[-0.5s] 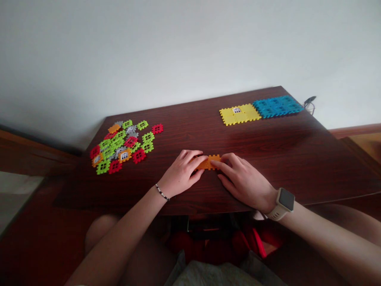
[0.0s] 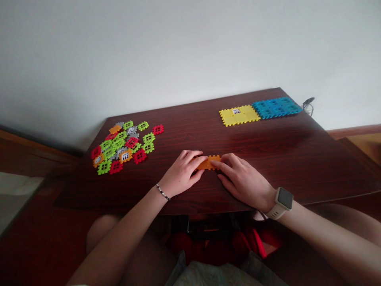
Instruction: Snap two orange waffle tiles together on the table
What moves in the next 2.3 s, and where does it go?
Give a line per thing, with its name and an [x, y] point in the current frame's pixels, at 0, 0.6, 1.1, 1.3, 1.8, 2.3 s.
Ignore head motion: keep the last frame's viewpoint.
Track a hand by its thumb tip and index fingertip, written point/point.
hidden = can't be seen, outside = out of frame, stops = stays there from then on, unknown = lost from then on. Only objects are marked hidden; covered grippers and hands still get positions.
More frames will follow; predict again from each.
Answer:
left hand: [201, 169]/[209, 159] [203, 168]/[209, 159] [205, 169]/[209, 159] [204, 170]/[208, 158] [193, 170]/[196, 159] [194, 170]/[197, 163]
right hand: [221, 175]/[212, 164] [219, 171]/[212, 163] [220, 169]/[213, 160] [219, 170]/[213, 160] [218, 170]/[211, 162] [203, 161]/[204, 160]

